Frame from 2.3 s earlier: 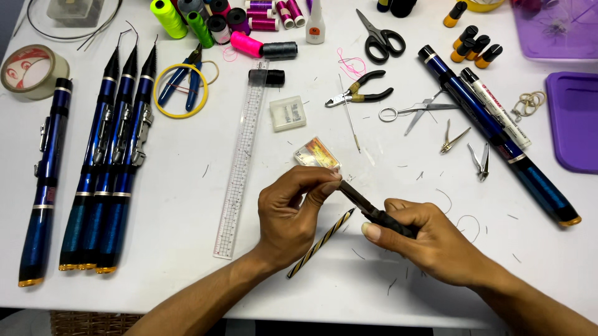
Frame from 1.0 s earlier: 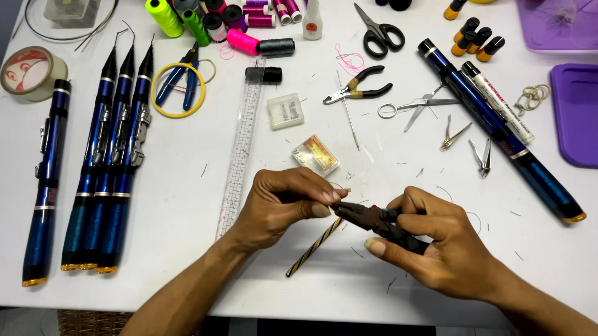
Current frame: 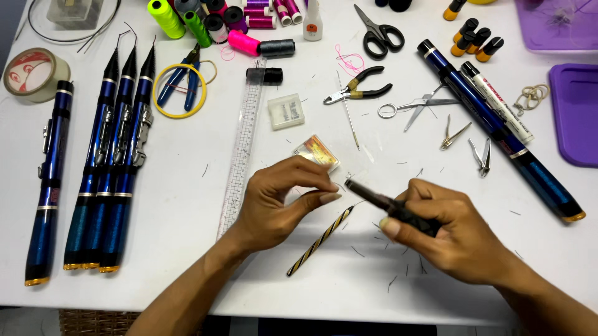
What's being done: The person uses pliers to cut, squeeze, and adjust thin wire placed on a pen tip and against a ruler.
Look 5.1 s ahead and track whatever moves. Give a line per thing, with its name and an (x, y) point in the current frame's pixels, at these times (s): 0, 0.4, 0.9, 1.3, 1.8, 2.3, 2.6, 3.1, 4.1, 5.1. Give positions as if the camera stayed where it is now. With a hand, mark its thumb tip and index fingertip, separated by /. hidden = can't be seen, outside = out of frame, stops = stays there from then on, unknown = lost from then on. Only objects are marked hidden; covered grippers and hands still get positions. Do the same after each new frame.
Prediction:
black-handled combination pliers: (392, 207) (412, 175) (408, 174) (410, 169) (401, 169) (399, 169) (396, 171) (413, 175) stops
small plastic box with orange label: (317, 153) (317, 153) (317, 153) (317, 153) (317, 153) (316, 159) (316, 158) (306, 164) stops
left hand: (333, 197)/(333, 189) (334, 175)/(347, 184) (327, 168)/(341, 173) (348, 199)/(327, 204) (344, 239)/(322, 226) (326, 182)/(307, 144) (324, 178)/(309, 141) (305, 147)/(303, 144) (297, 142)/(299, 147) (299, 143)/(300, 145)
right hand: (385, 226)/(394, 240) (399, 187)/(417, 210) (396, 187)/(422, 210) (403, 185)/(429, 188) (409, 190)/(411, 169) (400, 184)/(405, 164) (385, 187)/(388, 169) (327, 168)/(326, 157) (308, 163)/(315, 164) (323, 163)/(321, 160)

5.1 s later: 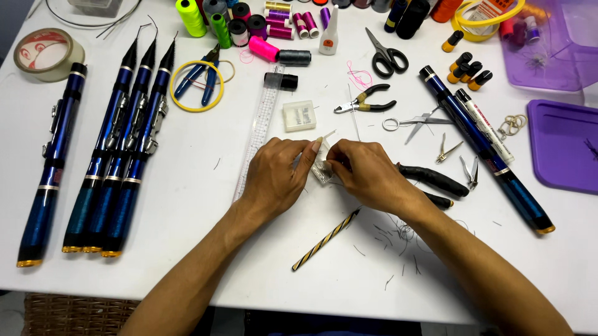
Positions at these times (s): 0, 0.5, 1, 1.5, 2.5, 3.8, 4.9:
black and gold striped pen: (325, 240) (325, 240) (325, 240) (325, 240) (325, 240) (357, 227) hidden
left hand: (318, 144)/(313, 148) (319, 145)/(313, 149) (320, 145)/(314, 149) (320, 149)/(313, 150) (344, 193)/(334, 175) (365, 210)/(375, 192) (362, 207)/(377, 193)
right hand: (333, 166)/(331, 163) (333, 167)/(322, 157) (330, 165)/(322, 158) (328, 162)/(323, 158) (392, 184)/(383, 174) (380, 207)/(393, 202) (382, 207)/(399, 208)

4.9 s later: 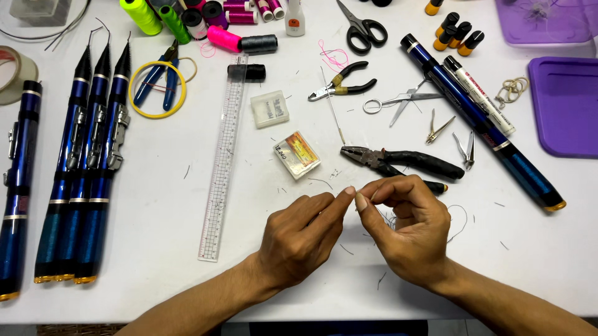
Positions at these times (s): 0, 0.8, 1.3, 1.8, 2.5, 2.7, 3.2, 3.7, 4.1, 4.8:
black and gold striped pen: hidden hidden (299, 241) (303, 241) hidden hidden hidden hidden hidden (309, 232)
left hand: (337, 205)/(349, 189) (333, 205)/(348, 189) (332, 205)/(347, 184) (334, 205)/(347, 185) (341, 220)/(359, 205) (343, 223)/(357, 213) (338, 219)/(352, 204) (341, 223)/(353, 211) (340, 217)/(346, 203) (334, 212)/(341, 196)
right hand: (360, 202)/(378, 202) (358, 202)/(378, 202) (374, 200)/(383, 197) (369, 202)/(372, 194) (362, 220)/(356, 193) (360, 216)/(354, 206) (363, 213)/(355, 208) (363, 213)/(357, 221) (370, 209)/(363, 200) (380, 179)/(387, 159)

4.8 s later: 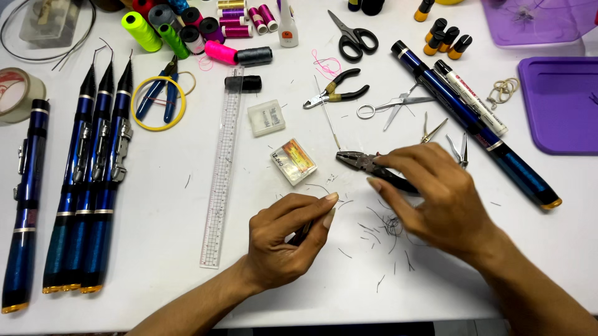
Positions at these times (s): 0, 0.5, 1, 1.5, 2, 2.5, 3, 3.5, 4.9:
black-handled combination pliers: (385, 171) (386, 170) (396, 196) (378, 211) (376, 217) (375, 218) (373, 218) (376, 222) (366, 234)
black and gold striped pen: (303, 233) (296, 230) hidden hidden hidden hidden hidden hidden (271, 188)
left hand: (328, 214)/(333, 198) (323, 210)/(328, 194) (311, 212)/(312, 199) (313, 215)/(314, 202) (313, 216)/(316, 207) (308, 217)/(315, 207) (305, 216)/(312, 207) (306, 219)/(319, 211) (306, 214)/(311, 215)
right hand: (372, 181)/(378, 162) (383, 183)/(389, 152) (378, 215)/(416, 196) (365, 231)/(406, 228) (365, 237)/(405, 234) (365, 238)/(405, 237) (361, 238)/(394, 233) (379, 221)/(414, 233) (356, 252)/(393, 253)

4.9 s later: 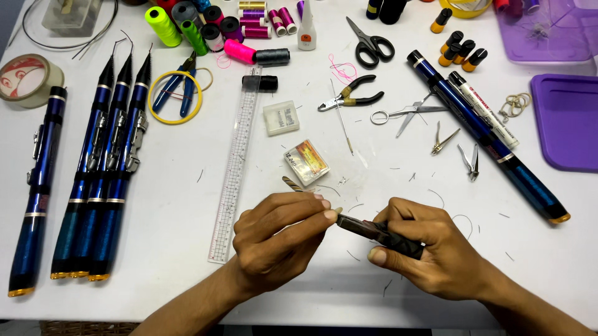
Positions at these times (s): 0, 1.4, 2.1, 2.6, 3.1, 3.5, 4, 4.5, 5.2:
black-handled combination pliers: (383, 236) (380, 229) (379, 233) (381, 233) (389, 236) (395, 234) (389, 231) (379, 232) (361, 255)
black and gold striped pen: (293, 185) hidden hidden hidden hidden hidden (308, 240) stops
clear plastic ruler: (235, 163) (235, 163) (235, 163) (235, 163) (235, 163) (235, 163) (235, 163) (241, 154) (331, 186)
left hand: (326, 213)/(332, 213) (323, 206)/(325, 208) (326, 210)/(328, 209) (328, 211)/(330, 213) (334, 204)/(330, 197) (343, 221)/(347, 212) (266, 144)/(247, 129) (252, 128)/(238, 108) (334, 182)/(362, 151)
right hand: (369, 254)/(406, 258) (368, 247)/(398, 251) (365, 249)/(398, 255) (381, 247)/(380, 217) (398, 240)/(384, 243) (404, 239)/(388, 239) (392, 235)/(381, 236) (378, 234)/(374, 236) (359, 261)/(374, 266)

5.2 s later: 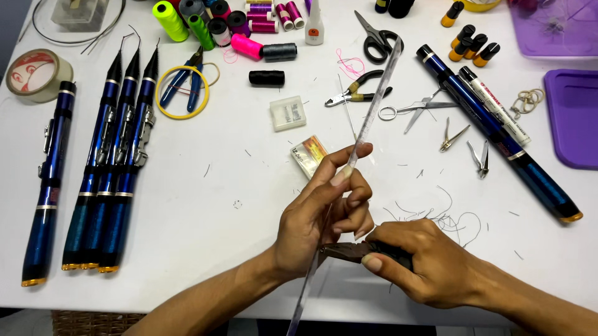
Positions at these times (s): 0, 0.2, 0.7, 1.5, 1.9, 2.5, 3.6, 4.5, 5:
black-handled combination pliers: (369, 253) (376, 256) (381, 253) (374, 245) (377, 241) (377, 251) (383, 226) (404, 203) (403, 209)
clear plastic ruler: (343, 182) (349, 182) (351, 181) (331, 157) (316, 163) (341, 168) (263, 150) (241, 147) (241, 147)
left hand: (344, 179)/(371, 147) (351, 182)/(375, 150) (352, 180)/(371, 150) (340, 159)/(335, 113) (322, 152)/(331, 117) (346, 170)/(348, 131) (281, 123)/(259, 108) (362, 195)/(348, 163) (362, 195)/(361, 178)
right hand: (366, 258)/(382, 264) (370, 264)/(362, 270) (370, 262)/(360, 267) (373, 253)/(377, 248) (375, 248)/(384, 253) (369, 262)/(375, 243) (373, 240)/(400, 217) (387, 220)/(432, 236) (388, 225)/(436, 242)

